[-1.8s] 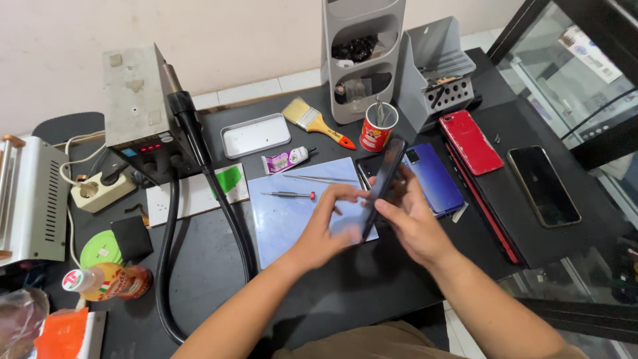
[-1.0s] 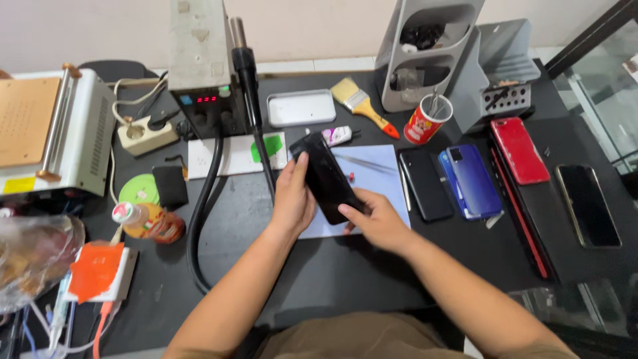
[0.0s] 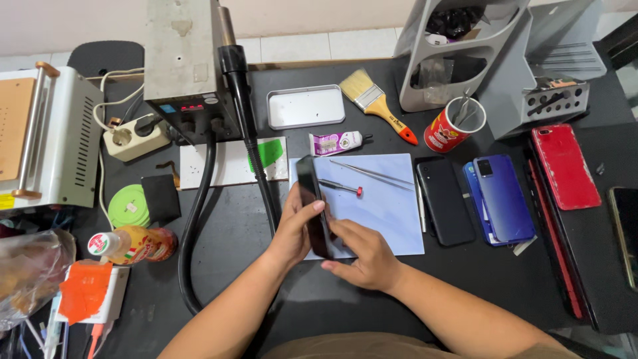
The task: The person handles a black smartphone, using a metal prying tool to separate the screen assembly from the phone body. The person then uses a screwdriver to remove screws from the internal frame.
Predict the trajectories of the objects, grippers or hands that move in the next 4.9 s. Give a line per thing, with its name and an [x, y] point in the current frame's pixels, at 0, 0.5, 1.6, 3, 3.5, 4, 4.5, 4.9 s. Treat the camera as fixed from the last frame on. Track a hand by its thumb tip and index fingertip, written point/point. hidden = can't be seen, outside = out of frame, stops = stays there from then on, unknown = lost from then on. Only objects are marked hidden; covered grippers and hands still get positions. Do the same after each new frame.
black smartphone with cracked screen: [314, 206] [300, 207] [306, 207] [312, 212] [305, 205] [311, 202] stops
matte black phone: [445, 201] [445, 201] [445, 201] [445, 201] [445, 201] [445, 201] [436, 195] [433, 192]
left hand: [320, 204]/[318, 184] [298, 201]/[308, 185] [306, 202]/[307, 195] [325, 209]/[316, 181] [312, 202]/[306, 171] [320, 201]/[309, 170] stops
right hand: [326, 262]/[330, 223] [336, 248]/[335, 235] [324, 260]/[327, 251] [333, 249]/[332, 233] [328, 256]/[328, 241] [405, 200]/[420, 179] [423, 205]/[438, 176] [428, 208]/[441, 173]

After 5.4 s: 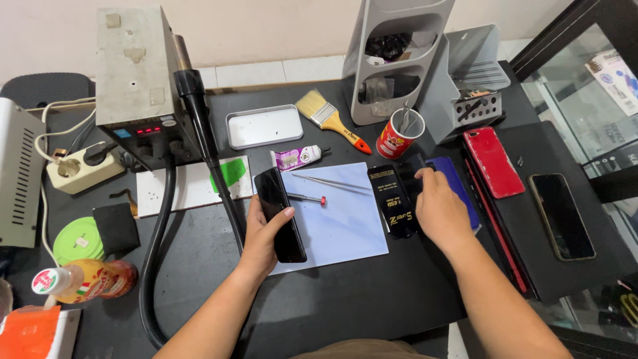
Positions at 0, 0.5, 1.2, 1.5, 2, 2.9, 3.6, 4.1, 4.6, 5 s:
black smartphone with cracked screen: [280, 215] [280, 215] [398, 179] [422, 185] [271, 207] [268, 216] [269, 217] [269, 199] [268, 197] [260, 193]
matte black phone: [417, 184] [423, 181] [529, 154] [514, 153] [502, 168] stops
thin black screen protector sheet: [392, 201] [392, 201] [392, 201] [392, 201] [392, 201] [377, 208] [397, 197] [358, 175] [352, 183] [349, 189]
left hand: [291, 210]/[281, 188] [291, 211]/[280, 185] [424, 180]/[398, 160] [449, 189]/[420, 164] [289, 200]/[258, 176] [282, 215]/[268, 184] [281, 213]/[270, 181] [276, 194]/[273, 176] [278, 192]/[268, 174] [274, 191]/[253, 170]
right hand: [422, 192]/[421, 175] [403, 201]/[432, 168] [505, 167]/[538, 145] [499, 169]/[528, 148] [381, 205]/[387, 182] [362, 231]/[379, 192] [404, 214]/[411, 184] [340, 190]/[326, 200] [311, 213]/[306, 212] [306, 217]/[306, 214]

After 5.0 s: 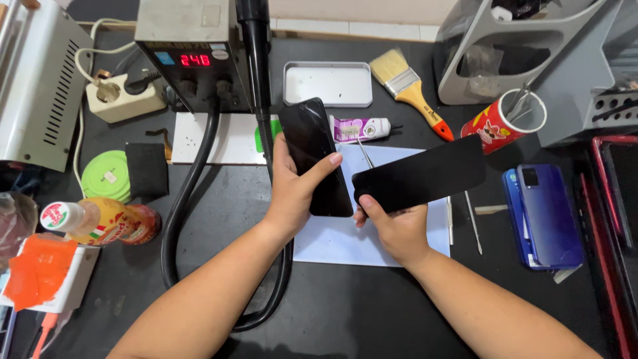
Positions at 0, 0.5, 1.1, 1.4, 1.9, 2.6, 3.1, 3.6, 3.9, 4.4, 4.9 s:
thin black screen protector sheet: [420, 175] [417, 173] [420, 173] [421, 174] [421, 175] [430, 196] [426, 187] [423, 187] [429, 189] [429, 191] [429, 198]

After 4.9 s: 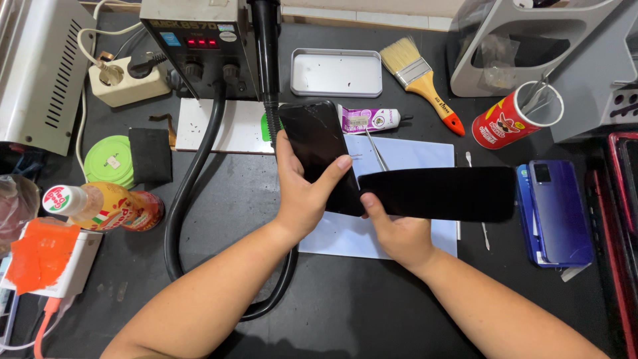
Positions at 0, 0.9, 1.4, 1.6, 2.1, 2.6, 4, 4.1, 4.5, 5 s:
black smartphone with cracked screen: [322, 158] [329, 153] [329, 152] [328, 152] [330, 155] [338, 157] [326, 154] stops
thin black screen protector sheet: [438, 193] [447, 178] [442, 182] [441, 179] [453, 179] [435, 173] [440, 161] [437, 158] [428, 150] [426, 151]
left hand: [347, 160]/[315, 123] [348, 152]/[322, 123] [348, 151]/[323, 124] [348, 151]/[321, 124] [352, 155]/[324, 126] [369, 173]/[333, 126] [351, 154]/[320, 122] stops
right hand: [366, 200]/[367, 196] [383, 181]/[384, 187] [376, 190]/[379, 184] [377, 190]/[380, 182] [389, 194]/[388, 189] [374, 203]/[378, 197] [371, 197]/[372, 194] [371, 196]/[372, 191] [367, 196]/[369, 190] [366, 197]/[367, 190]

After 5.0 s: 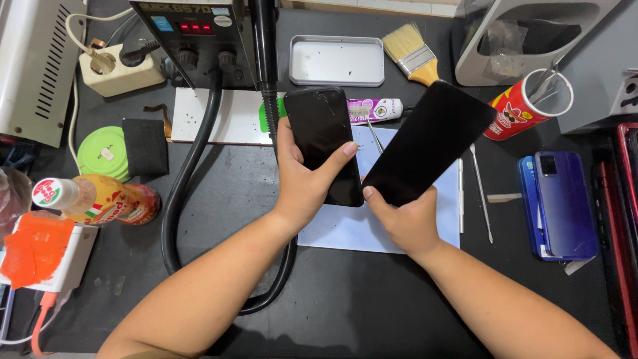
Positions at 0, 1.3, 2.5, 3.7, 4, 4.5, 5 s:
black smartphone with cracked screen: [325, 147] [319, 144] [323, 143] [358, 165] [371, 174] [375, 177] [377, 178]
thin black screen protector sheet: [430, 144] [430, 143] [428, 172] [471, 170] [497, 159] [511, 150] [518, 150]
left hand: [351, 147]/[319, 115] [346, 143]/[314, 112] [357, 148]/[316, 116] [367, 160]/[349, 145] [379, 169]/[361, 147] [384, 172]/[366, 150] [384, 173]/[366, 151]
right hand: [367, 191]/[368, 184] [364, 191]/[365, 185] [364, 187]/[369, 184] [390, 172]/[390, 173] [409, 161]/[411, 157] [417, 150]/[415, 153] [418, 153]/[411, 154]

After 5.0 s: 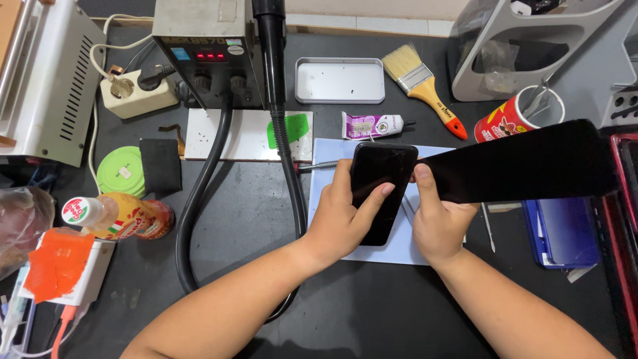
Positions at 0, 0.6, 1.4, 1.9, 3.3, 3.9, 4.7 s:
black smartphone with cracked screen: [381, 192] [384, 191] [375, 190] [384, 196] [389, 195] [396, 198] [385, 236]
thin black screen protector sheet: [513, 165] [523, 172] [506, 126] [525, 160] [503, 115] [450, 147] [448, 187]
left hand: [387, 188]/[370, 166] [391, 189]/[371, 170] [384, 184]/[364, 165] [394, 194]/[372, 169] [398, 222]/[376, 180] [397, 231]/[383, 185] [375, 271]/[381, 215]
right hand: [420, 167]/[413, 169] [424, 167]/[419, 170] [415, 163]/[415, 159] [428, 160]/[428, 160] [432, 177]/[438, 173] [424, 181]/[428, 165] [418, 209]/[421, 201]

